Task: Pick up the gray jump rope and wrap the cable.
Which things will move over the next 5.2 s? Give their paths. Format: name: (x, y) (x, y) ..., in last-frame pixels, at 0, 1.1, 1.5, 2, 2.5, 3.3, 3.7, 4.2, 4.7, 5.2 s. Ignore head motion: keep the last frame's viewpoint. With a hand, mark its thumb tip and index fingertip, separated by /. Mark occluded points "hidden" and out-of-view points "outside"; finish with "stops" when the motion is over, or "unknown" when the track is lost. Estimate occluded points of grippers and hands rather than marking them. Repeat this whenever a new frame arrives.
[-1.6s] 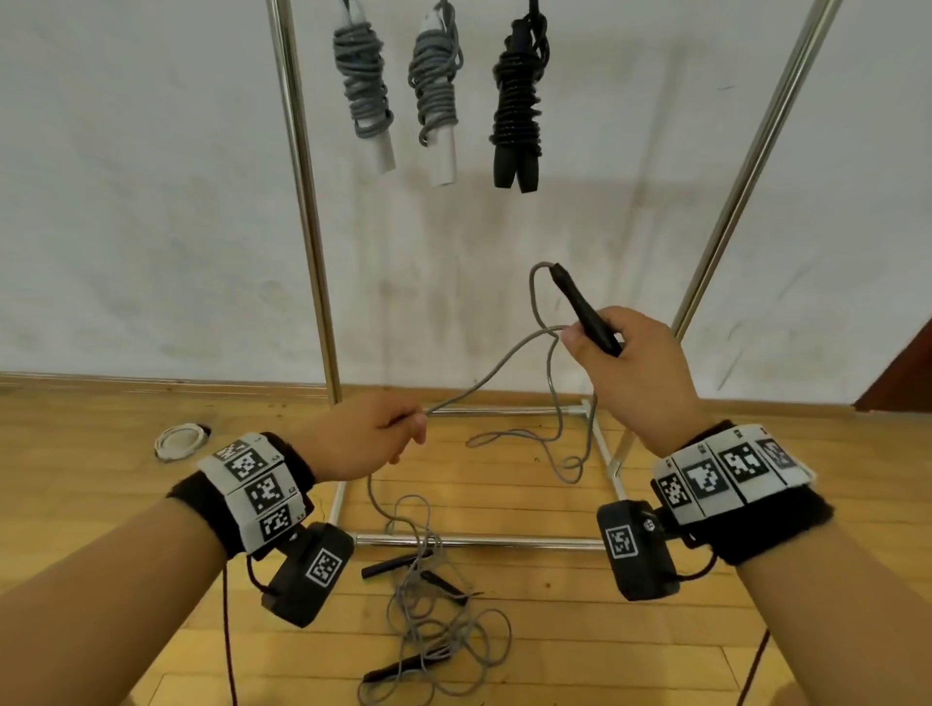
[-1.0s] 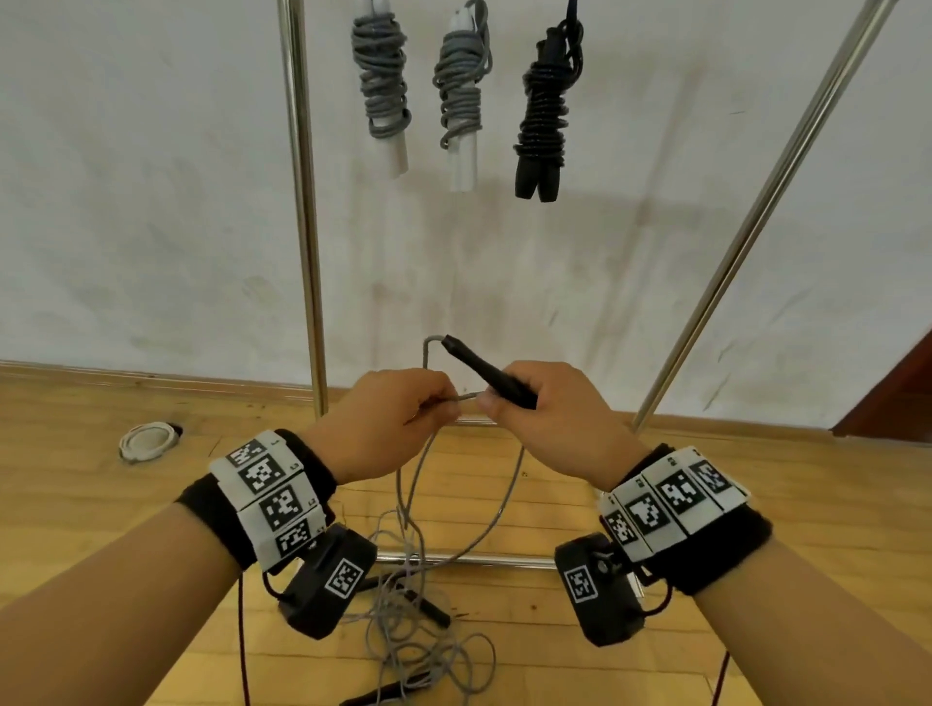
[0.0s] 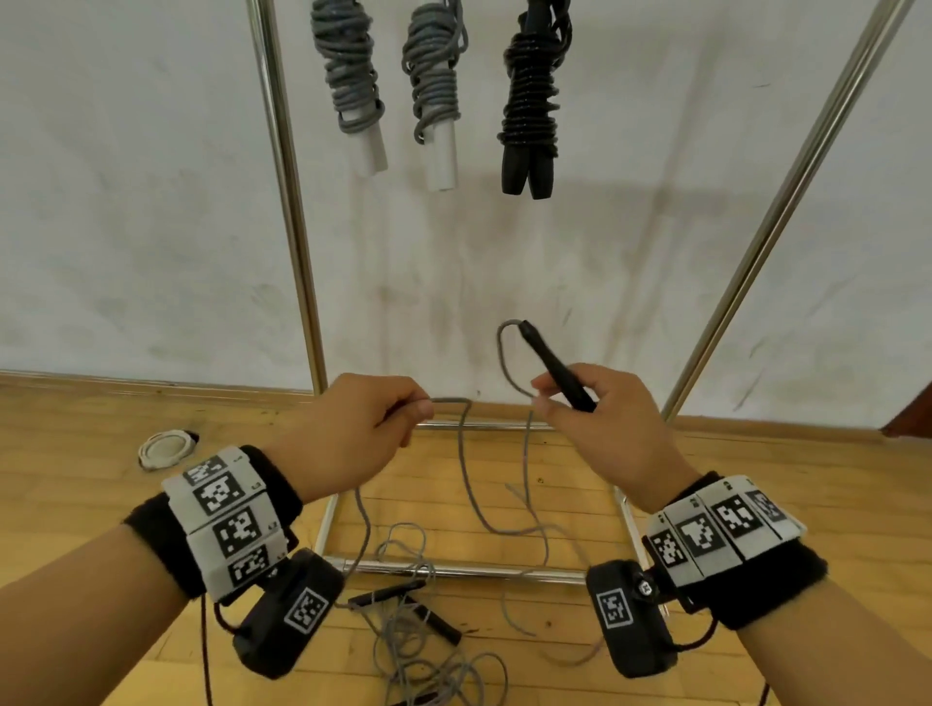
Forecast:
gray jump rope with black handles: (553, 365) (508, 370) (446, 394) (538, 347) (472, 410) (514, 374) (526, 403) (475, 388) (541, 364) (445, 417)
left hand: (429, 397)/(427, 428) (387, 430)/(387, 458) (416, 419)/(410, 444) (383, 462)/(362, 502) (400, 441)/(389, 475) (368, 444)/(358, 469) (374, 445)/(364, 470) (423, 437)/(415, 458) (371, 451)/(362, 480) (420, 432)/(421, 461)
right hand: (536, 394)/(537, 386) (491, 401)/(489, 389) (430, 418)/(451, 436) (518, 366)/(518, 373) (459, 428)/(463, 430) (494, 396)/(512, 419) (521, 432)/(518, 423) (459, 413)/(475, 429) (531, 389)/(523, 383) (434, 440)/(441, 458)

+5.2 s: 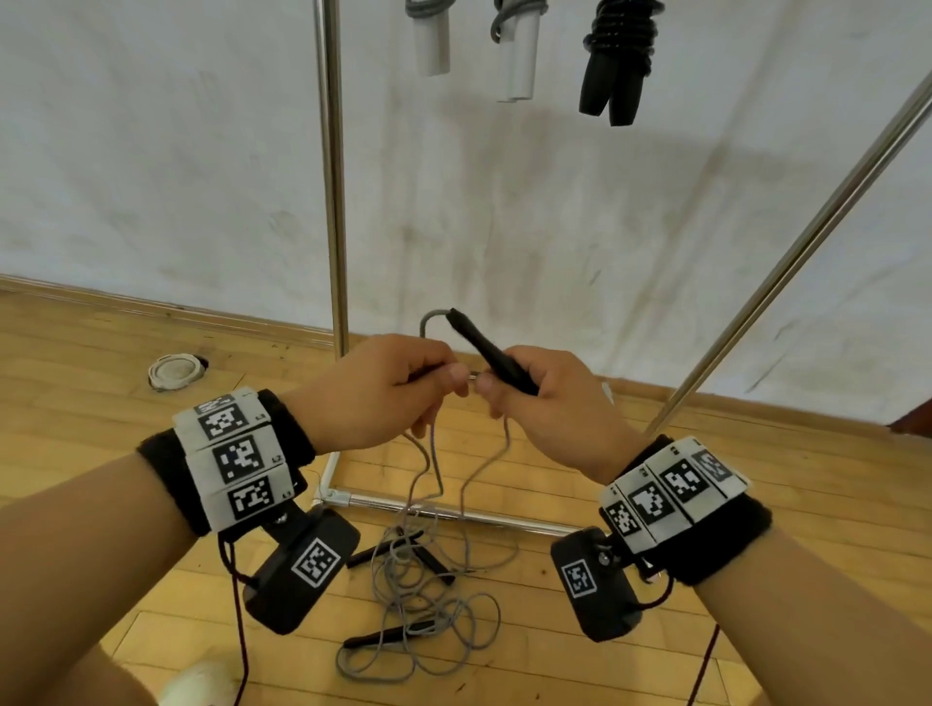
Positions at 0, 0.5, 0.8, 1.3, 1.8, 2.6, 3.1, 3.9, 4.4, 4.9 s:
gray jump rope with black handles: (491, 352) (596, 282) (572, 307) (495, 329) (567, 306) (500, 323) (616, 273) (460, 411) (441, 436) (483, 344)
left hand: (464, 365)/(461, 395) (411, 389)/(409, 416) (407, 389)/(395, 423) (441, 383)/(428, 406) (408, 415)/(404, 437) (397, 393)/(396, 412) (371, 417)/(368, 420) (440, 360)/(425, 366) (457, 372)/(444, 374) (472, 398)/(479, 394)
right hand: (476, 375)/(482, 395) (568, 297)/(569, 320) (558, 326)/(553, 317) (476, 355)/(492, 375) (549, 325)/(544, 310) (479, 347)/(487, 364) (583, 282)/(579, 306) (446, 412)/(453, 390) (423, 436)/(417, 409) (484, 334)/(487, 325)

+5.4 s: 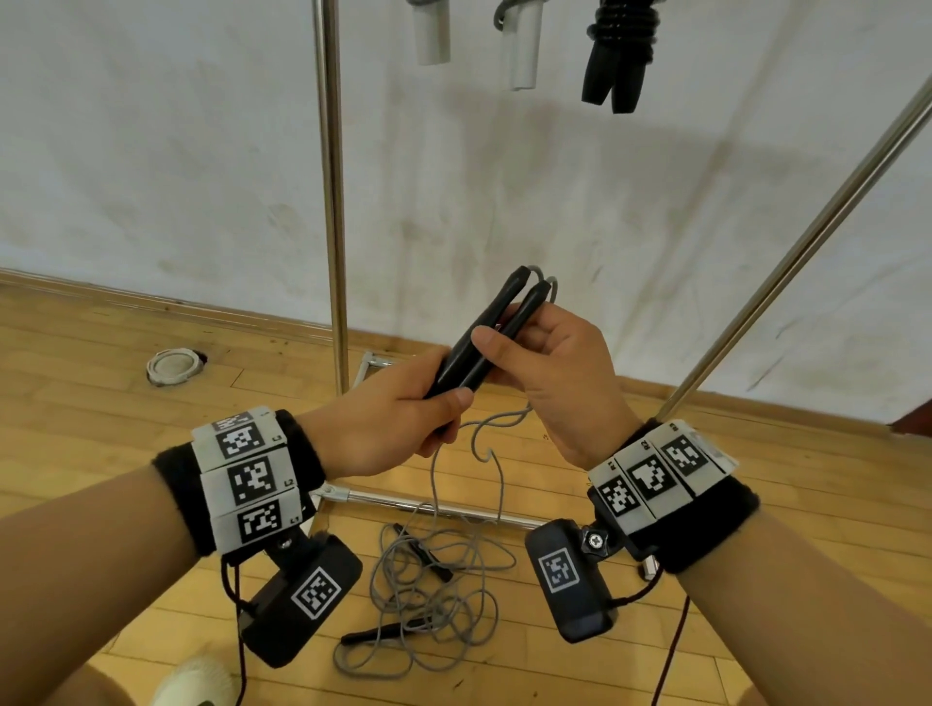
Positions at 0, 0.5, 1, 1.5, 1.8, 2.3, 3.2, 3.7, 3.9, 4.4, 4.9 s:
gray jump rope with black handles: (485, 338) (477, 340) (412, 282) (441, 302) (466, 315) (450, 307) (495, 458) (457, 458) (439, 435) (451, 353) (471, 361)
left hand: (468, 389)/(480, 378) (448, 382)/(443, 388) (386, 319)/(382, 338) (425, 339)/(419, 354) (445, 366)/(445, 374) (441, 331)/(433, 367) (465, 477)/(435, 485) (452, 474)/(422, 485) (446, 450)/(421, 469) (451, 378)/(440, 406) (456, 398)/(451, 415)
right hand: (481, 335)/(485, 319) (512, 344)/(531, 314) (549, 312)/(533, 333) (470, 357)/(463, 345) (450, 372)/(458, 371) (443, 399)/(440, 378) (487, 451)/(497, 465) (433, 418)/(466, 444) (448, 410)/(454, 445) (452, 401)/(441, 392) (479, 434)/(451, 422)

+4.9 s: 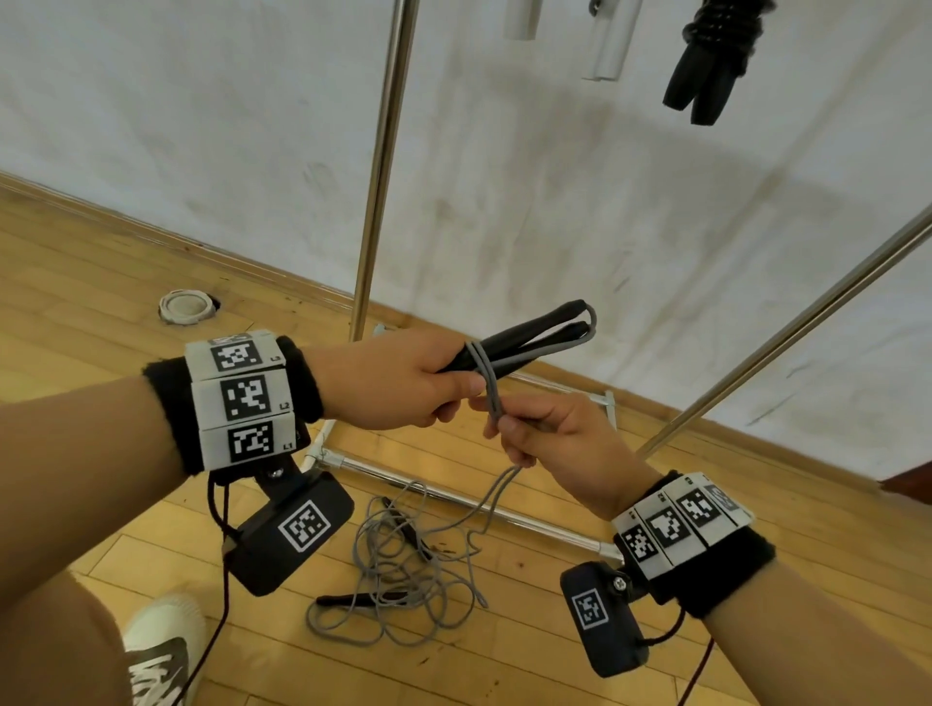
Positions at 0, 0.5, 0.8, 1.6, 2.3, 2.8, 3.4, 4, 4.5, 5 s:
gray jump rope with black handles: (505, 346) (514, 443) (500, 492) (478, 365) (504, 418) (487, 487) (466, 402) (479, 377) (488, 356) (499, 364)
left hand: (486, 380)/(477, 397) (485, 457)/(470, 466) (469, 499)/(439, 499) (467, 381)/(446, 395) (482, 431)/(473, 443) (464, 494)/(439, 491) (453, 415)/(431, 418) (464, 389)/(447, 389) (473, 371)/(455, 383) (481, 379)/(464, 396)
right hand: (500, 421)/(474, 404) (495, 457)/(476, 449) (477, 451)/(497, 468) (484, 396)/(478, 399) (482, 448)/(475, 460) (478, 454)/(502, 463) (484, 418)/(483, 413) (515, 369)/(486, 399) (504, 413)/(490, 393) (501, 434)/(489, 453)

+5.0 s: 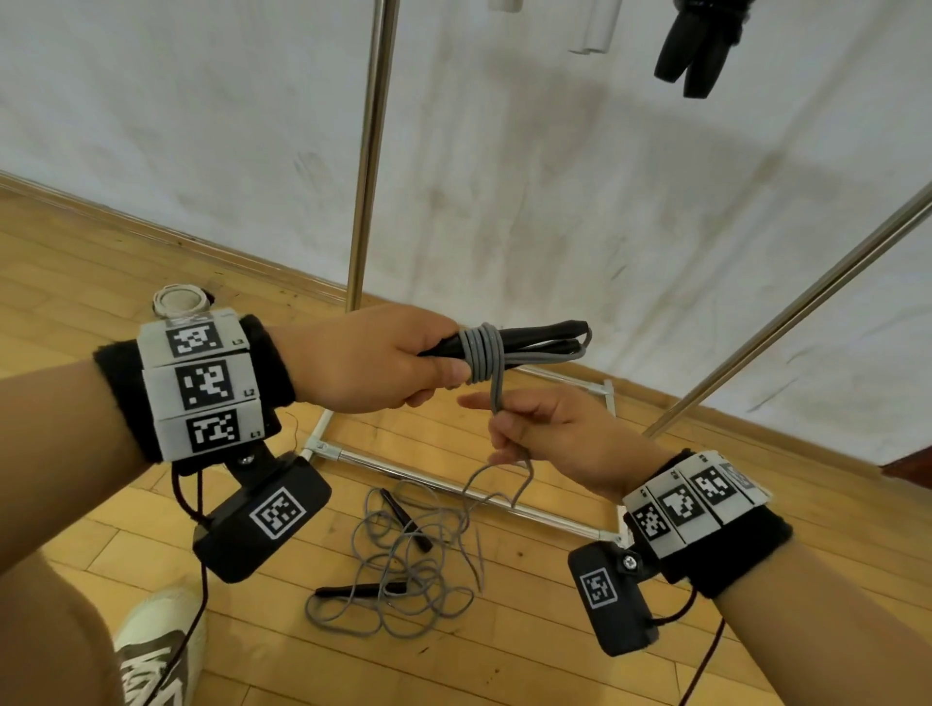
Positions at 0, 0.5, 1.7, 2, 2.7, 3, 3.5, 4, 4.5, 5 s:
gray jump rope with black handles: (489, 349) (492, 407) (481, 353) (498, 367) (480, 451) (459, 436) (470, 345) (489, 369) (475, 461) (465, 420)
left hand: (470, 364)/(453, 382) (465, 418)/(451, 428) (462, 367)/(448, 380) (478, 380)/(485, 401) (455, 461)/(429, 464) (437, 446)/(411, 450) (448, 361)/(429, 373) (461, 381)/(454, 396) (445, 467)/(419, 471) (442, 429)/(417, 433)
right hand: (493, 421)/(480, 440) (485, 434)/(485, 452) (494, 388)/(485, 418) (507, 419)/(487, 415) (494, 430)/(520, 444) (481, 388)/(508, 415) (507, 383)/(492, 372) (502, 405)/(478, 399) (490, 445)/(519, 449) (499, 389)/(514, 421)

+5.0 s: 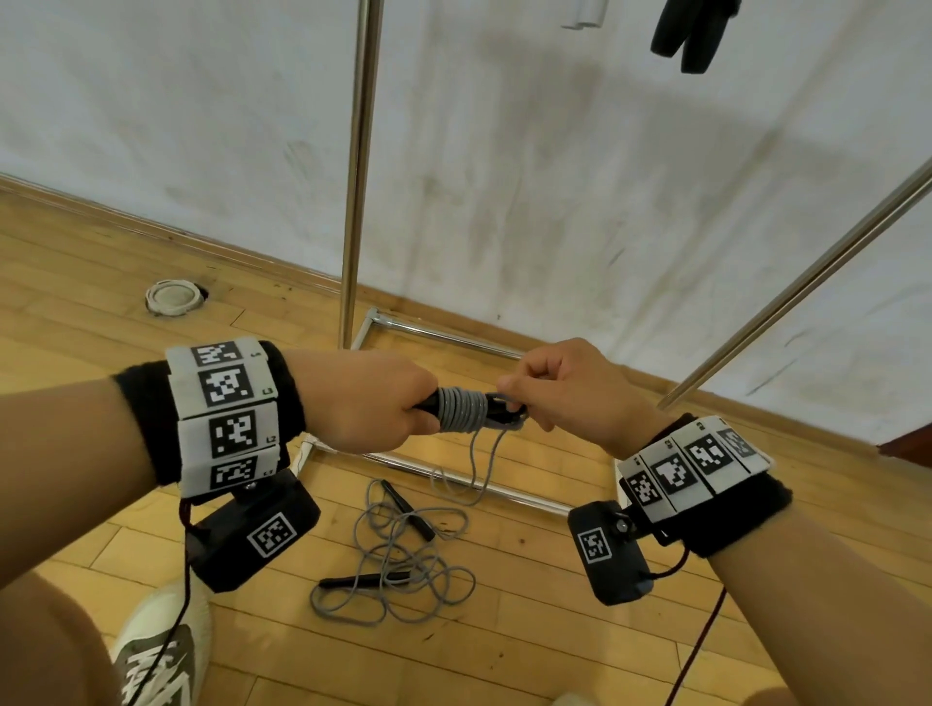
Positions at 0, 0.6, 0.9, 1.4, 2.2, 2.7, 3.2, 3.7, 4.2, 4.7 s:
gray jump rope with black handles: (463, 409) (490, 329) (484, 317) (488, 344) (469, 425) (475, 351) (495, 408) (486, 442) (480, 367) (495, 333)
left hand: (440, 419)/(416, 424) (469, 350)/(452, 364) (460, 339)/(443, 351) (453, 361)/(446, 380) (441, 437)/(415, 441) (446, 366)/(427, 378) (459, 417)/(444, 426) (450, 450)/(423, 453) (448, 383)/(426, 392) (458, 357)/(448, 374)
right hand: (497, 378)/(513, 409) (532, 326)/(502, 363) (521, 340)/(512, 359) (516, 367)/(508, 389) (508, 370)/(525, 400) (535, 392)/(511, 373) (517, 428)/(518, 450) (521, 409)/(549, 425) (540, 363)/(535, 383) (528, 367)/(500, 392)

